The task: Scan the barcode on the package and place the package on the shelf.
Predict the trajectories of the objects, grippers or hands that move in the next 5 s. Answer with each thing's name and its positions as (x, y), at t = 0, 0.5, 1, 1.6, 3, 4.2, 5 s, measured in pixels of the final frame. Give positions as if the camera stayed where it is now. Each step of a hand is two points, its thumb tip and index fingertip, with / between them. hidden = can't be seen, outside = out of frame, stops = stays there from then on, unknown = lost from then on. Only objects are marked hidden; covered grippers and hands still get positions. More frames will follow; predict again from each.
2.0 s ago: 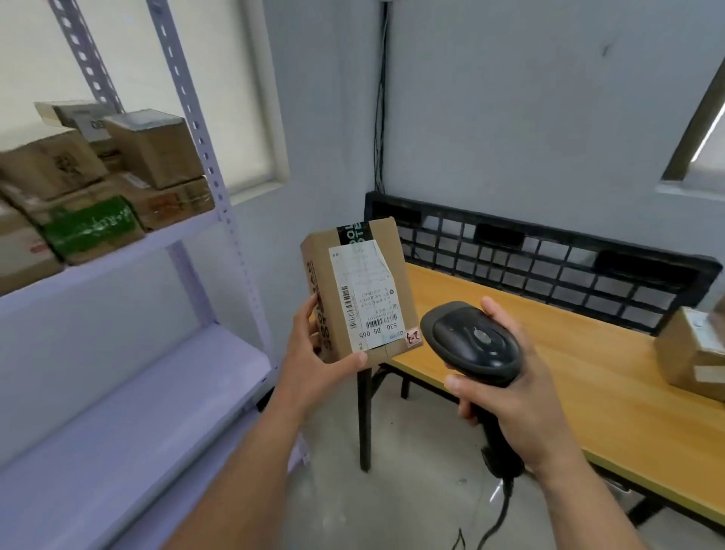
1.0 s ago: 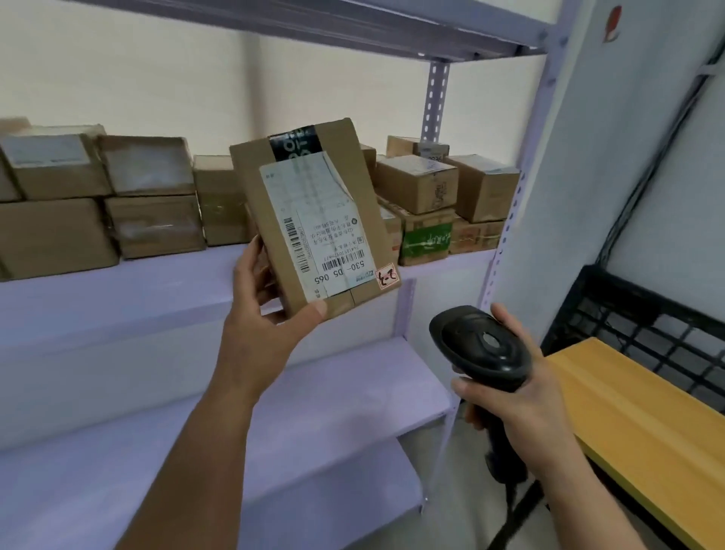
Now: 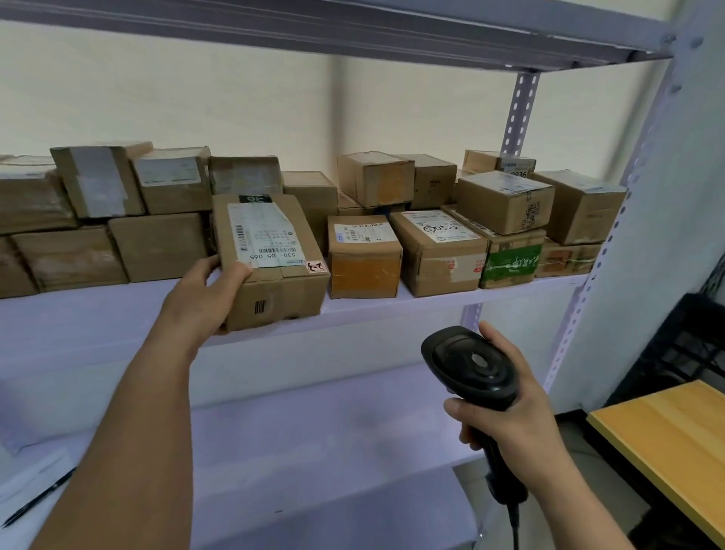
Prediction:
black handheld barcode scanner: (476, 383) (483, 384) (501, 397) (690, 515) hidden hidden hidden
cardboard box with black tape and white label: (270, 261) (298, 269) (299, 263) (304, 273) stops
left hand: (245, 260)/(241, 259) (301, 292)/(252, 244) (305, 290)/(242, 247) (458, 415)/(421, 367) unknown
right hand: (441, 412)/(474, 326) (447, 409)/(481, 328) (469, 423)/(500, 340) (622, 541)/(690, 433) unknown

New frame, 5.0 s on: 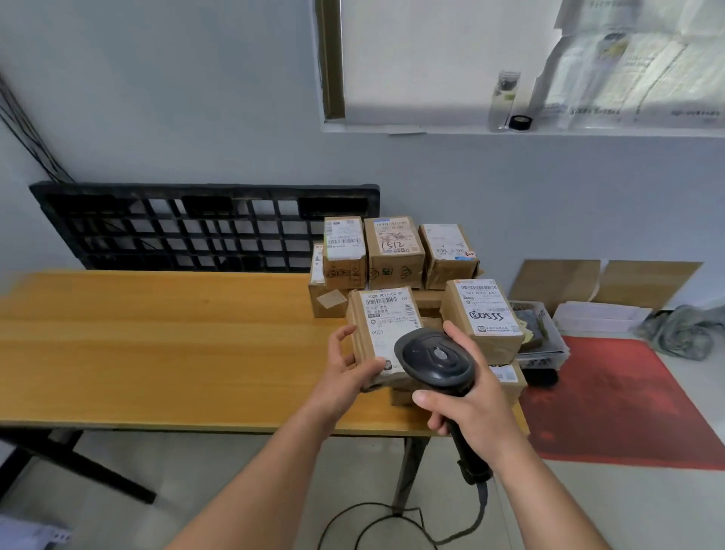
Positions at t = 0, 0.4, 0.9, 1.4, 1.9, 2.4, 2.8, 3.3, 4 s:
black handheld barcode scanner: (439, 373) (374, 352) (338, 362) (326, 369) (137, 476) outside hidden hidden hidden
small taped box with yellow-marked white label: (386, 331) (276, 331) (220, 343) (194, 366) outside hidden hidden hidden hidden
left hand: (388, 361)/(356, 323) (293, 377)/(244, 295) (249, 382)/(182, 308) (226, 403)/(136, 336) outside unknown
right hand: (411, 401)/(439, 323) (342, 389)/(366, 281) (306, 413)/(317, 291) (286, 429)/(304, 296) outside/(95, 382) unknown

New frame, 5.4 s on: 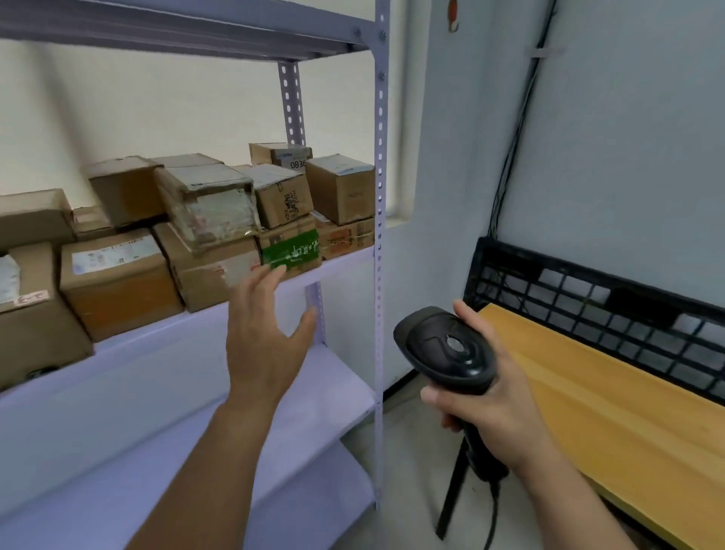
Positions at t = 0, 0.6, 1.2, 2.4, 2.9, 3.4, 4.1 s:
black handheld barcode scanner: (451, 365) outside hidden outside outside outside hidden
left hand: (308, 305)/(281, 268) (644, 527)/(602, 470) outside outside outside outside outside
right hand: (418, 402)/(446, 305) outside unknown

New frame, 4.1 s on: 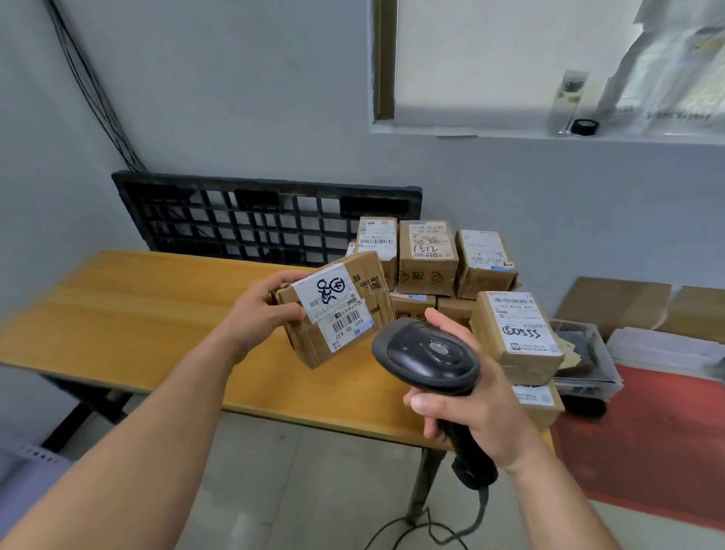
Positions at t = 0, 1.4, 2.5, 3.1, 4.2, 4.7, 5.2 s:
black handheld barcode scanner: (433, 370) outside outside outside outside outside outside
cardboard box with smiley print, marked 0925: (336, 307) outside hidden hidden hidden hidden hidden
left hand: (308, 313)/(316, 280) outside unknown
right hand: (409, 404)/(424, 310) outside unknown

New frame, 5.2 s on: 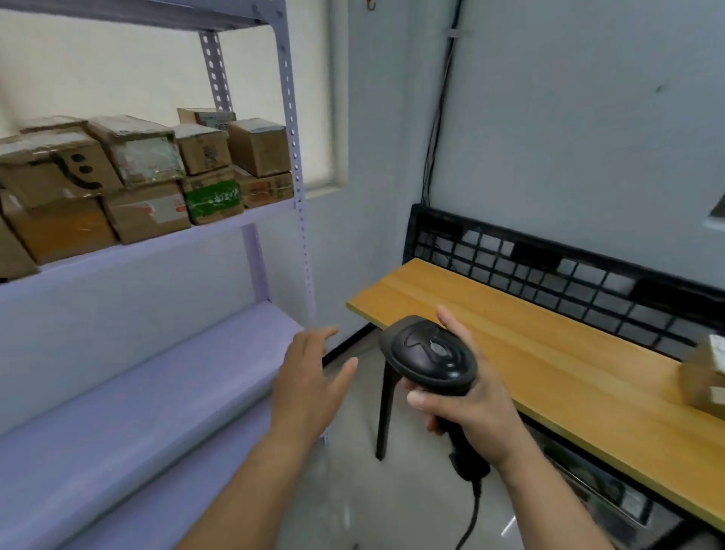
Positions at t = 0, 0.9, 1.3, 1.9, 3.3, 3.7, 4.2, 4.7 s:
black handheld barcode scanner: (434, 370) outside outside outside outside outside outside outside
cardboard box with label marked 0555: hidden outside outside outside outside outside (709, 433) (536, 418)
left hand: (352, 357)/(336, 328) outside outside outside outside outside outside/(664, 403) (621, 519)/(487, 409)
right hand: (405, 404)/(433, 310) outside outside outside outside outside outside outside

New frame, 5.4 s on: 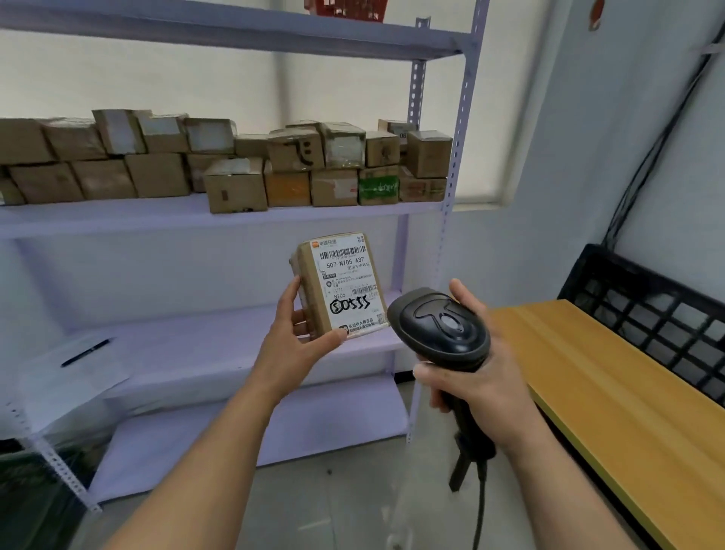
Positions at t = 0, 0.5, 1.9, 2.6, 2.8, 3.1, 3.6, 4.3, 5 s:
black handheld barcode scanner: (445, 345) (361, 241) (303, 203) (318, 215) (336, 232) (387, 291) (591, 430) outside hidden
cardboard box with label marked 0555: (340, 286) (279, 211) (246, 147) (247, 148) (247, 148) (247, 148) hidden hidden hidden
left hand: (345, 329)/(303, 272) (280, 241)/(245, 200) (239, 150)/(228, 122) (255, 162)/(242, 141) (303, 213)/(298, 193) (364, 273)/(366, 256) (521, 382)/(523, 354) outside outside
right hand: (411, 378)/(446, 281) (341, 264)/(358, 198) (290, 221)/(307, 169) (306, 234)/(322, 179) (316, 250)/(344, 196) (362, 308)/(402, 251) (535, 439)/(628, 371) outside unknown

